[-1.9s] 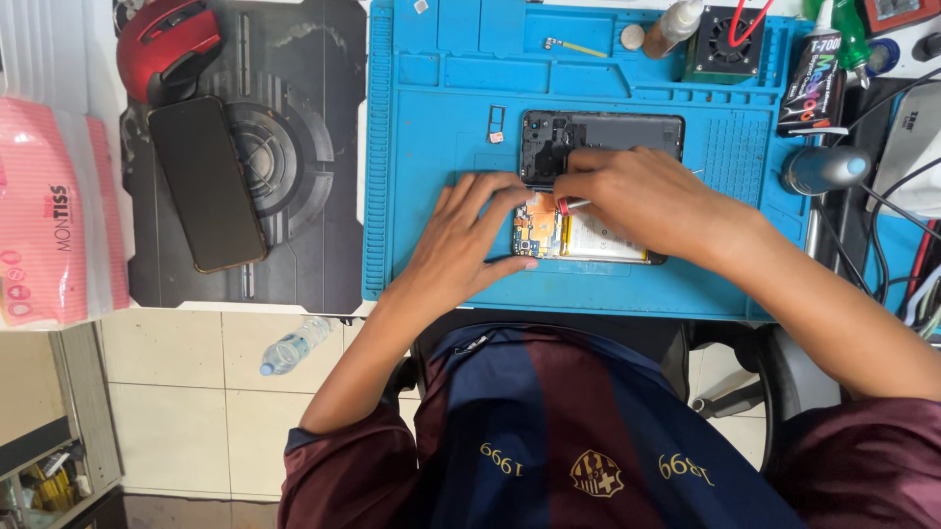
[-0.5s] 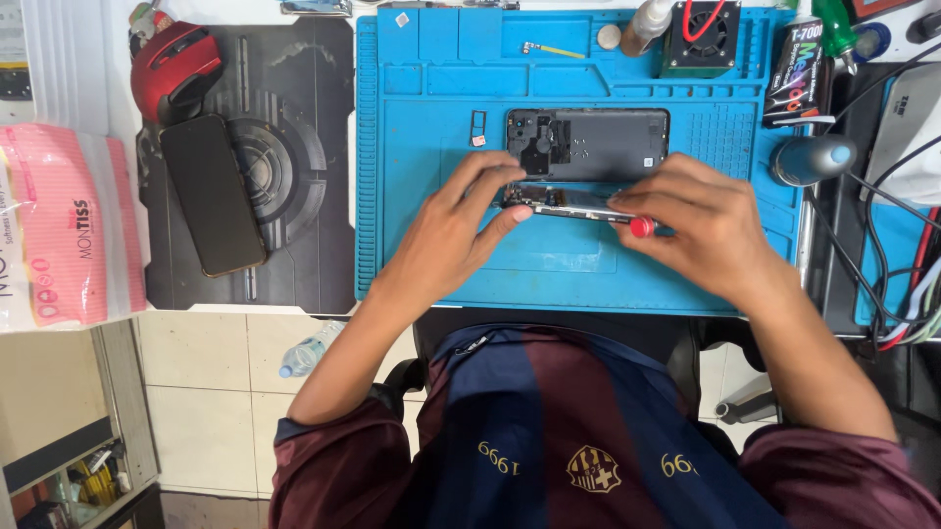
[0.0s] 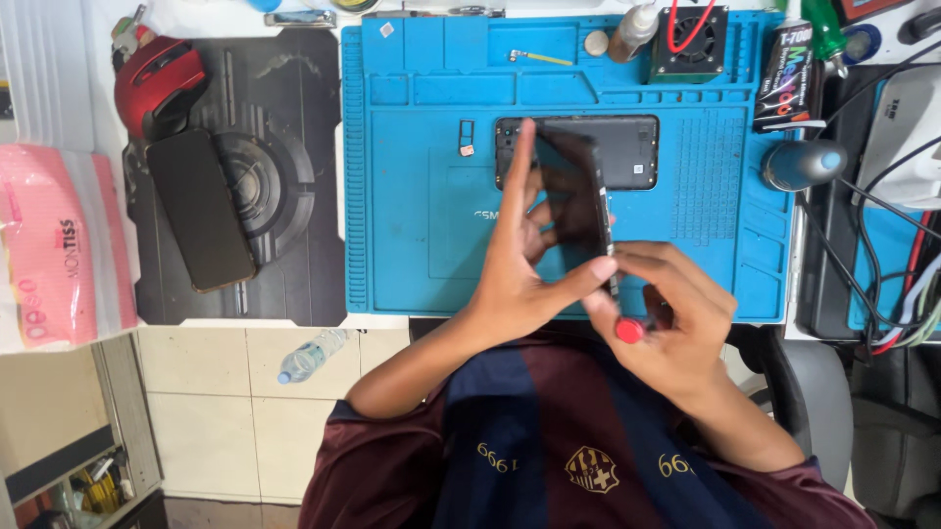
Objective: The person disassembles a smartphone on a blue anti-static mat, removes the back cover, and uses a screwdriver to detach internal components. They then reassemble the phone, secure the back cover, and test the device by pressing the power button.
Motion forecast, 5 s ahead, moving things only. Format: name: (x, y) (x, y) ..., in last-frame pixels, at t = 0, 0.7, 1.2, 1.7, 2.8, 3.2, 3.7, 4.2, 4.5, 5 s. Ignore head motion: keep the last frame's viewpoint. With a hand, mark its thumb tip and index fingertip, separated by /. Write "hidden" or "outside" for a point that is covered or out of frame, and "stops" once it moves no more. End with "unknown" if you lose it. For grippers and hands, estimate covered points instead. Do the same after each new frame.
black smartphone without its back cover: (578, 203) (574, 256) (574, 255) (578, 258) (574, 257) (569, 254) (576, 256) (575, 255) (578, 261) (583, 274)
silver screwdriver with red cap: (638, 323) (641, 247) (640, 247) (674, 289) (662, 310) (659, 310) (661, 282) (668, 282) (677, 296) (689, 274)
left hand: (605, 267)/(523, 132) (581, 279)/(550, 169) (583, 278)/(545, 167) (585, 287)/(547, 168) (585, 281)/(544, 172) (586, 277)/(536, 168) (597, 286)/(544, 170) (591, 273)/(545, 171) (589, 281)/(555, 172) (582, 297)/(578, 180)
right hand: (598, 285)/(614, 256) (585, 234)/(591, 244) (590, 225)/(593, 229) (593, 261)/(613, 208) (576, 330)/(591, 254) (572, 329)/(589, 258) (564, 289)/(599, 216) (566, 313)/(604, 242) (579, 345)/(605, 268) (589, 322)/(604, 250)

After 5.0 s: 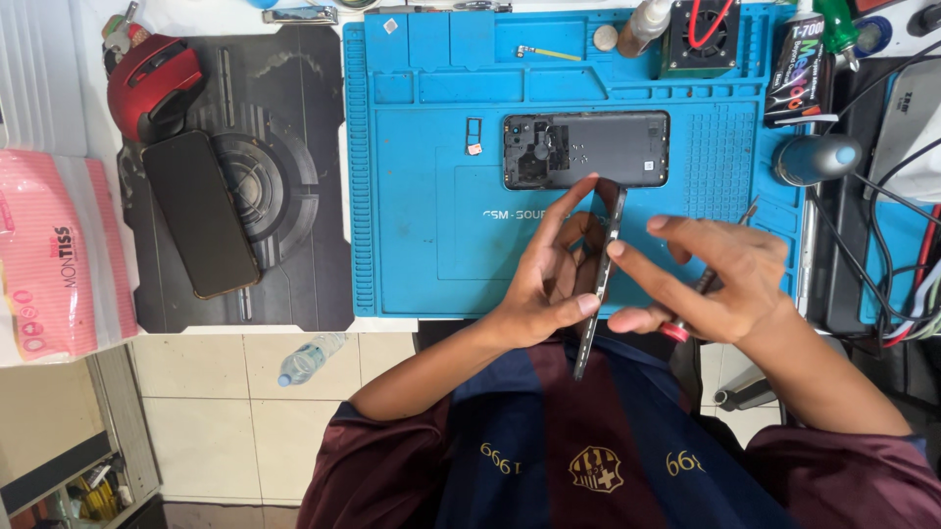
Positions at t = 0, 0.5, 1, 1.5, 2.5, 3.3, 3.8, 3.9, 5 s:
black smartphone without its back cover: (595, 275) (594, 273) (598, 270) (597, 296) (615, 326) stops
silver screwdriver with red cap: (707, 275) (704, 275) (703, 299) (690, 329) (739, 330) (733, 312) (731, 316) (731, 316) (722, 308)
left hand: (595, 299)/(589, 178) (599, 306)/(585, 176) (605, 306)/(578, 177) (587, 310)/(628, 202) (608, 370)/(622, 224) (610, 364)/(619, 224) (609, 374)/(620, 231) (609, 376)/(621, 230) (611, 373)/(613, 226)
right hand: (603, 324)/(619, 250) (600, 314)/(620, 241) (598, 337)/(619, 266) (621, 301)/(636, 285) (657, 315)/(659, 325) (649, 290)/(651, 305) (657, 299)/(669, 314) (658, 302)/(668, 317) (651, 294)/(660, 315)

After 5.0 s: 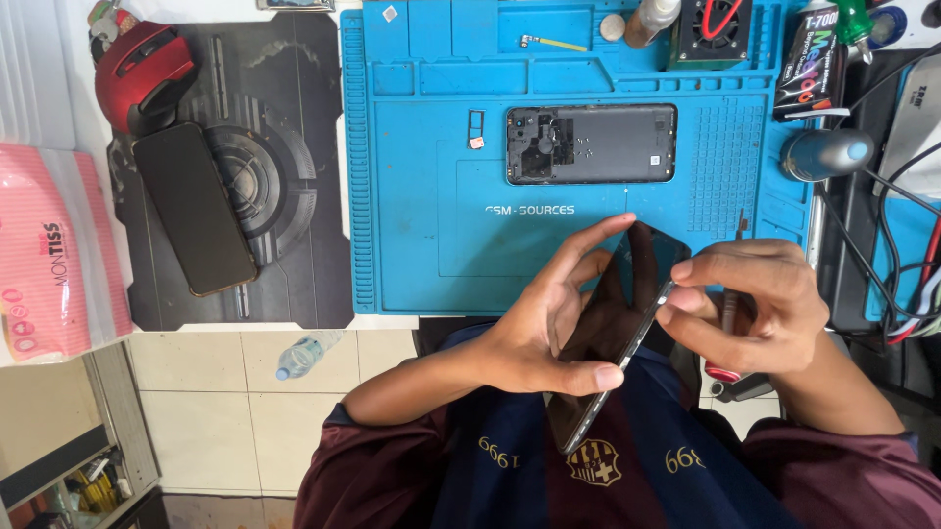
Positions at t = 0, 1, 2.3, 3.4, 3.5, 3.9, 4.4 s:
black smartphone without its back cover: (617, 331) (600, 292) (594, 272) (588, 257) stops
silver screwdriver with red cap: (729, 309) (733, 302) (667, 264) (669, 257) (666, 251) stops
left hand: (615, 375)/(618, 223) (607, 342)/(576, 188) (608, 320)/(561, 177) (605, 298)/(556, 164) stops
right hand: (656, 293)/(665, 315) (647, 289)/(693, 173) (617, 294)/(614, 173) (616, 283)/(607, 160) stops

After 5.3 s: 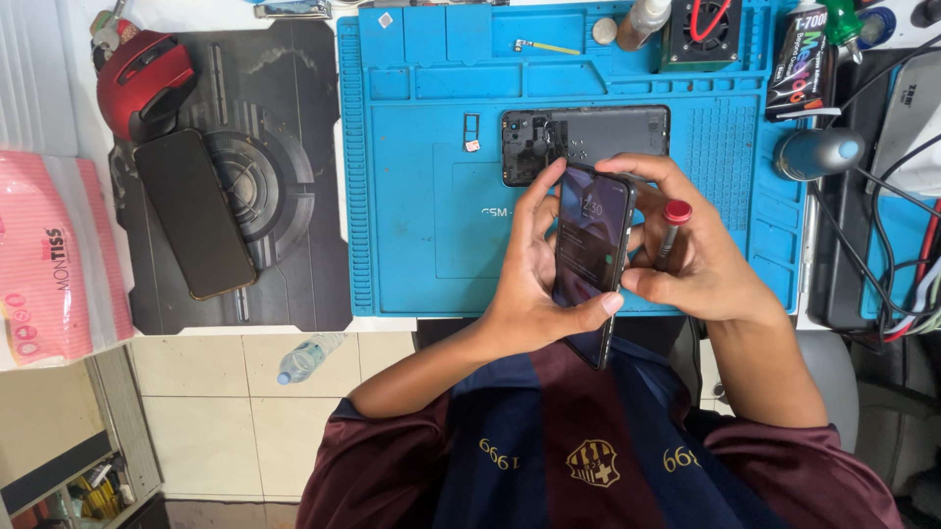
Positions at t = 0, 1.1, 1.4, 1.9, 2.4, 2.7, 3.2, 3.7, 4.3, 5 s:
black smartphone without its back cover: (593, 260) (594, 260) (594, 260) (592, 259) (592, 259) (592, 260) (573, 242) (573, 253) (571, 241) (589, 253)
silver screwdriver with red cap: (666, 242) (671, 242) (674, 243) (672, 245) (674, 245) (672, 245) (725, 181) (731, 174) (738, 167) (738, 167)
left hand: (615, 300)/(555, 169) (620, 301)/(558, 169) (618, 303)/(558, 169) (616, 300)/(558, 169) (615, 301)/(558, 170) (614, 300)/(557, 169) (589, 274)/(515, 144) (590, 275)/(518, 169) (522, 242)/(496, 177) (620, 276)/(527, 178)
right hand: (624, 283)/(606, 165) (629, 283)/(612, 166) (631, 285)/(612, 165) (628, 284)/(611, 169) (630, 285)/(610, 169) (629, 285)/(609, 168) (674, 179)/(687, 109) (729, 172)/(699, 118) (671, 238)/(638, 225) (633, 266)/(620, 250)

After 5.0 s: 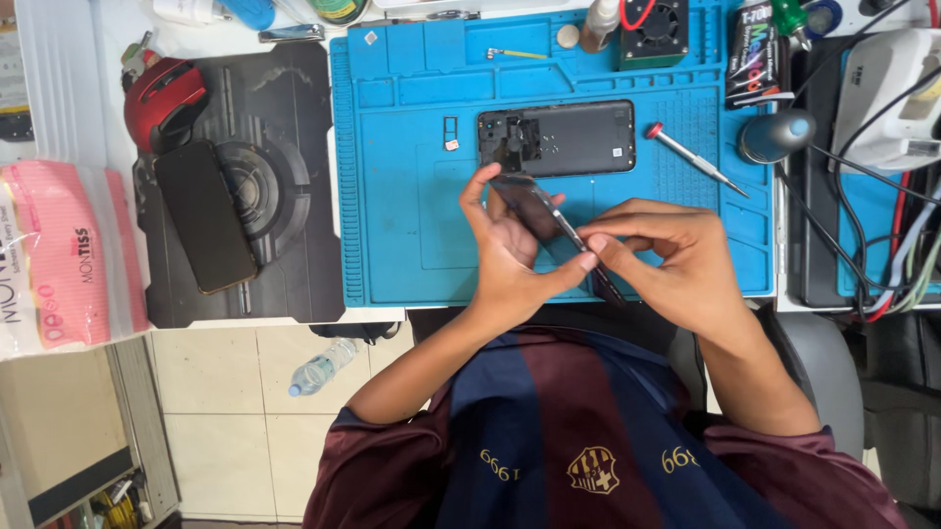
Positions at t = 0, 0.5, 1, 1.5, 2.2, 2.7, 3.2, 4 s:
left hand: (587, 256)/(496, 170) (595, 265)/(502, 169) (600, 267)/(508, 171) (598, 247)/(504, 154) (604, 257)/(521, 166) (605, 257)/(522, 165) (598, 249)/(513, 161) (547, 249)/(538, 220)
right hand: (596, 244)/(584, 231) (594, 244)/(590, 235) (597, 249)/(598, 244) (617, 230)/(599, 223) (607, 239)/(598, 226) (606, 242)/(601, 226) (607, 238)/(593, 219) (594, 266)/(590, 238)

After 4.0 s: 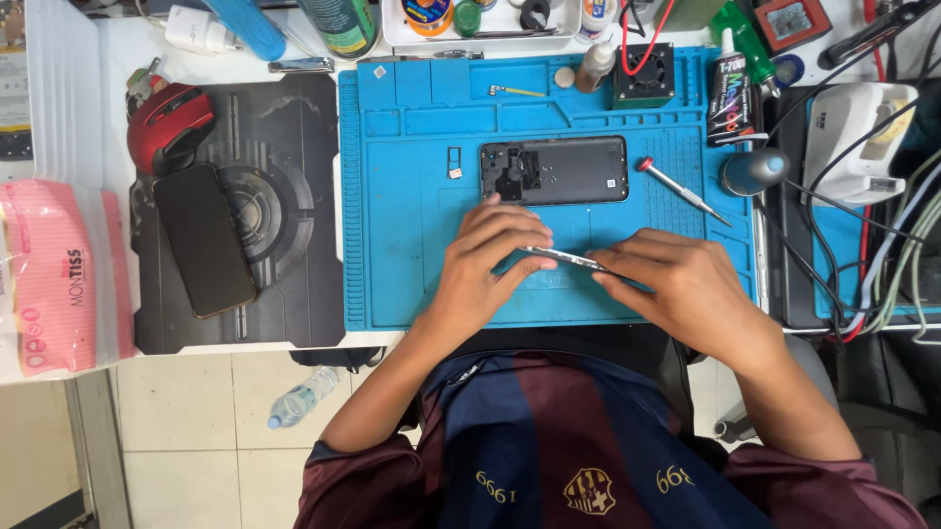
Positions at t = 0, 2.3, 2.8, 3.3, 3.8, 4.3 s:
silver screwdriver with red cap: (684, 191) (684, 191) (670, 193) (676, 194) (660, 185) (674, 186)

